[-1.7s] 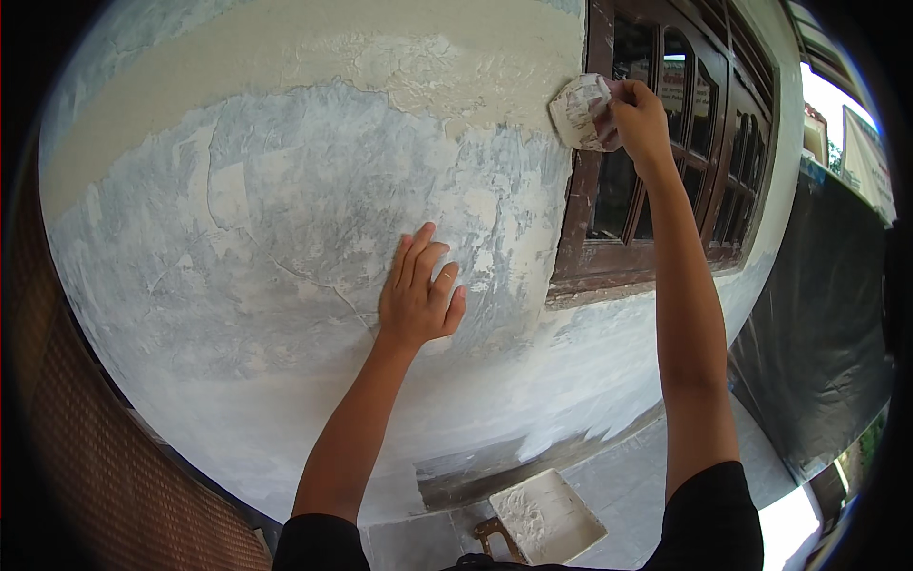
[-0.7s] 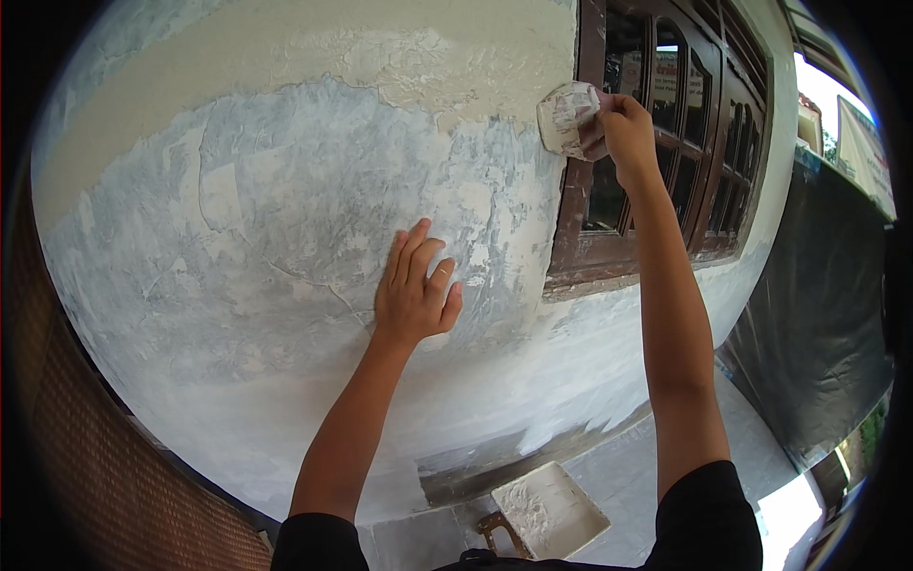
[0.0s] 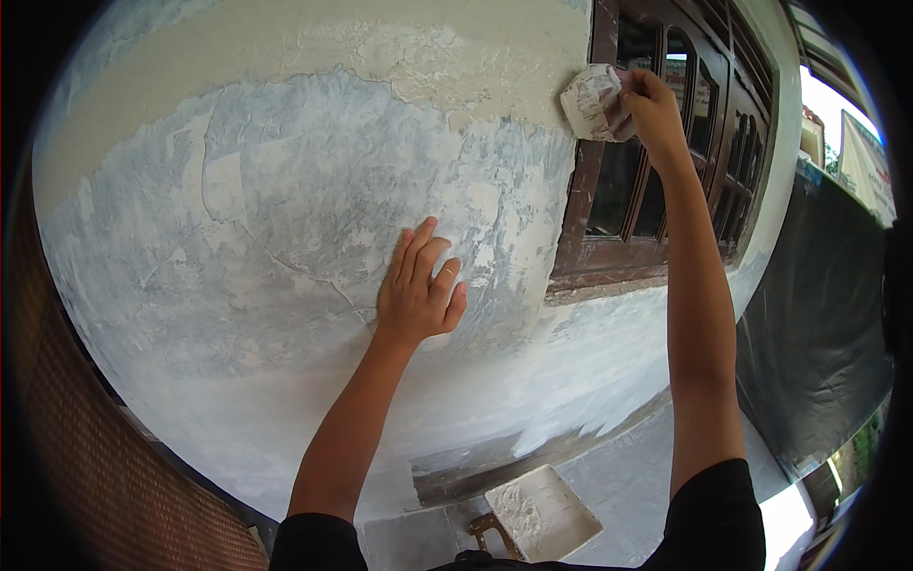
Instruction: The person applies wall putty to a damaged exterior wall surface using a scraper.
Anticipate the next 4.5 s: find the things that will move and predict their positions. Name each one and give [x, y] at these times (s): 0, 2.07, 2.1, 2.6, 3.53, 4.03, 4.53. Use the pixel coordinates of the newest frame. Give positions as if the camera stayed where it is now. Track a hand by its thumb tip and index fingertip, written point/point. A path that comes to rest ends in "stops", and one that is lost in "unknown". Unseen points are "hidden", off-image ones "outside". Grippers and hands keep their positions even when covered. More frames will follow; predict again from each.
putty-covered pink plastic scraper: [599, 103] [587, 115] [584, 115] [583, 97] [570, 79] [557, 82] [546, 85]
right hand: [619, 93]/[612, 80] [614, 107]/[609, 92] [613, 108]/[608, 93] [603, 72]/[584, 54] [570, 50]/[554, 42] [569, 57]/[546, 49] [554, 53]/[537, 47]

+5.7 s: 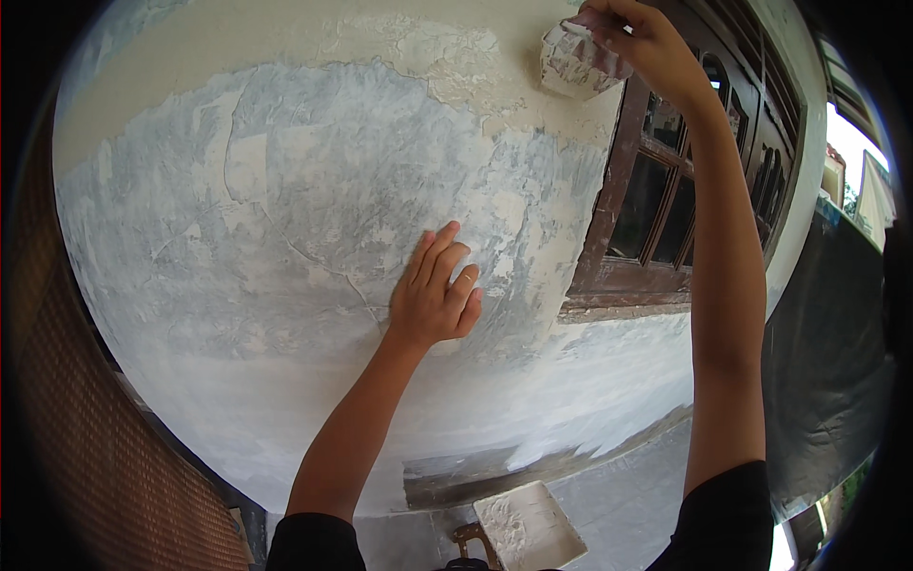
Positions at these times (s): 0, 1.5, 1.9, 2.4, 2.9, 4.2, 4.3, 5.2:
putty-covered pink plastic scraper: [583, 59] [624, 109] [619, 118] [627, 116] [618, 129] [647, 207] [637, 227] [550, 468]
right hand: [596, 41]/[578, 30] [645, 103]/[632, 88] [641, 105]/[629, 88] [646, 105]/[634, 89] [642, 115]/[631, 101] [666, 226]/[669, 229] [653, 249]/[658, 254] [563, 475]/[567, 475]

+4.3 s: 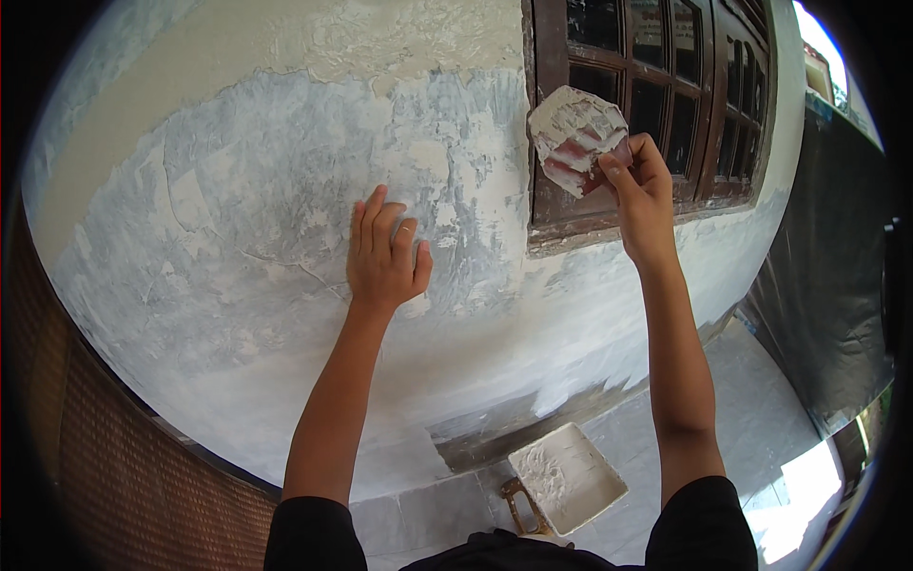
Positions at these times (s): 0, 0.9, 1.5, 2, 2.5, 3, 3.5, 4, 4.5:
putty-covered pink plastic scraper: [578, 138] [568, 410] [562, 473] [557, 468] [552, 459] [550, 460] [552, 470] [566, 454] [598, 373]
left hand: [419, 241]/[412, 221] [528, 443]/[534, 430] [517, 502]/[519, 487] [519, 506]/[518, 492] [516, 506]/[515, 491] [509, 511]/[507, 495] [500, 514]/[498, 497] [510, 496]/[510, 478] [533, 419]/[538, 396]
right hand: [602, 158]/[611, 162] [582, 415]/[586, 415] [573, 473]/[574, 473] [565, 469]/[567, 471] [560, 455]/[564, 457] [559, 453]/[563, 455] [560, 462]/[561, 464] [582, 451]/[581, 450] [616, 381]/[619, 374]

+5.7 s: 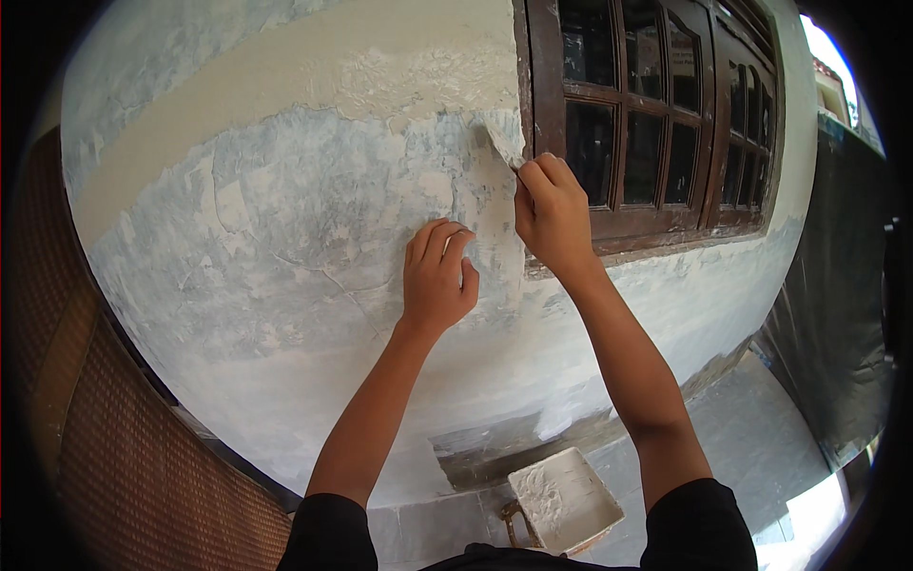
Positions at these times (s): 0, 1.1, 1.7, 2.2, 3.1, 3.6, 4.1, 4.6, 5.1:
putty-covered pink plastic scraper: [505, 144] [509, 127] [459, 145] [429, 135] [447, 137] [447, 132] [489, 150] [553, 77] [544, 61]
right hand: [525, 189]/[520, 177] [493, 167]/[488, 153] [454, 193]/[446, 183] [416, 186]/[410, 176] [472, 144]/[484, 144] [476, 138]/[489, 138] [524, 154]/[533, 150] [566, 55]/[559, 43] [547, 31]/[536, 22]

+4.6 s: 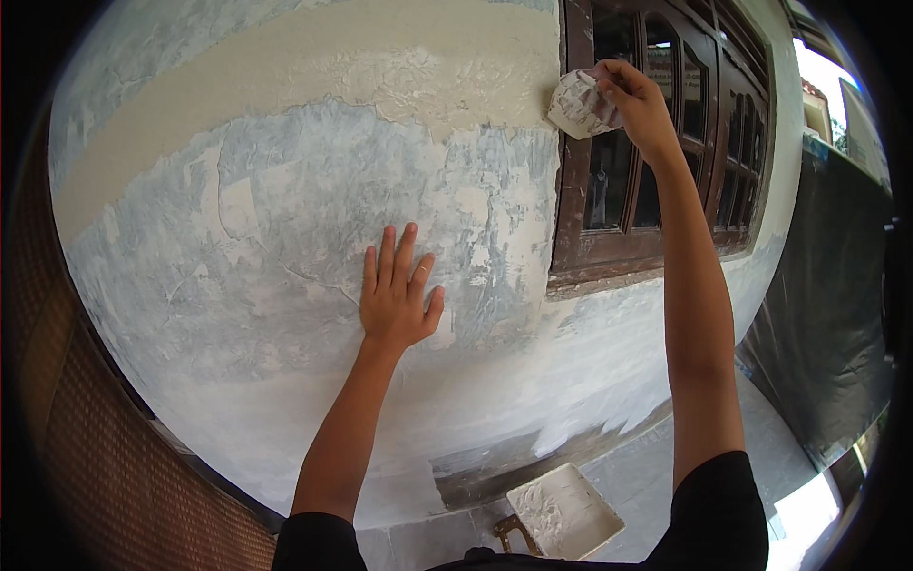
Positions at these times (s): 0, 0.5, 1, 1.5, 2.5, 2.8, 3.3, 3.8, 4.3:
putty-covered pink plastic scraper: [586, 103] [579, 86] [495, 84] [484, 81] [490, 82] [496, 71] [495, 82] [497, 64] [495, 72]
right hand: [602, 83]/[594, 70] [586, 57]/[574, 46] [504, 51]/[493, 43] [484, 44]/[473, 35] [495, 44]/[482, 37] [497, 43]/[485, 35] [496, 48]/[486, 42] [499, 39]/[490, 30] [498, 39]/[492, 32]

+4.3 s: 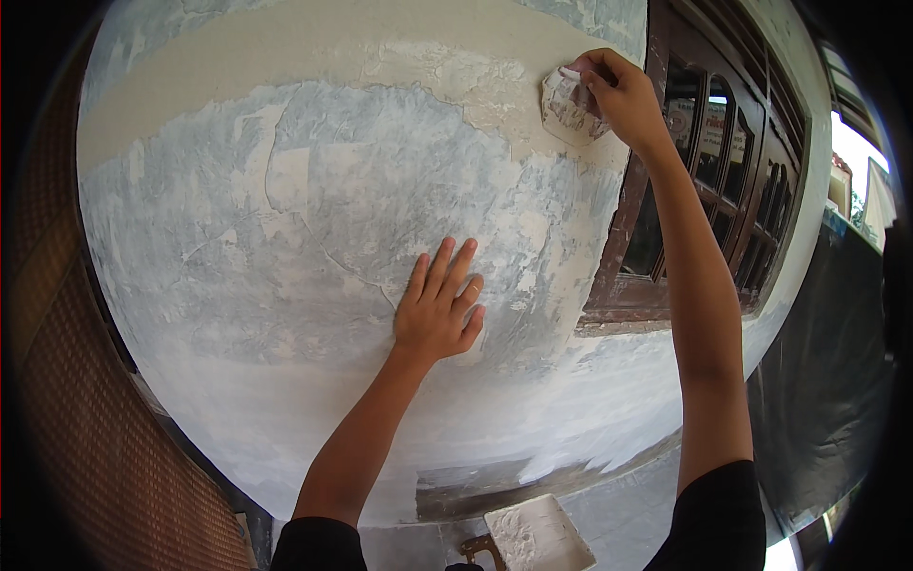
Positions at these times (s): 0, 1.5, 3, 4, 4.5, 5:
putty-covered pink plastic scraper: [575, 103] [576, 112] [495, 179] [478, 184] [481, 171] [460, 164]
right hand: [586, 72]/[580, 63] [589, 78]/[581, 70] [493, 226]/[494, 212] [468, 248]/[469, 240] [507, 192]/[520, 182] [480, 183]/[490, 189]

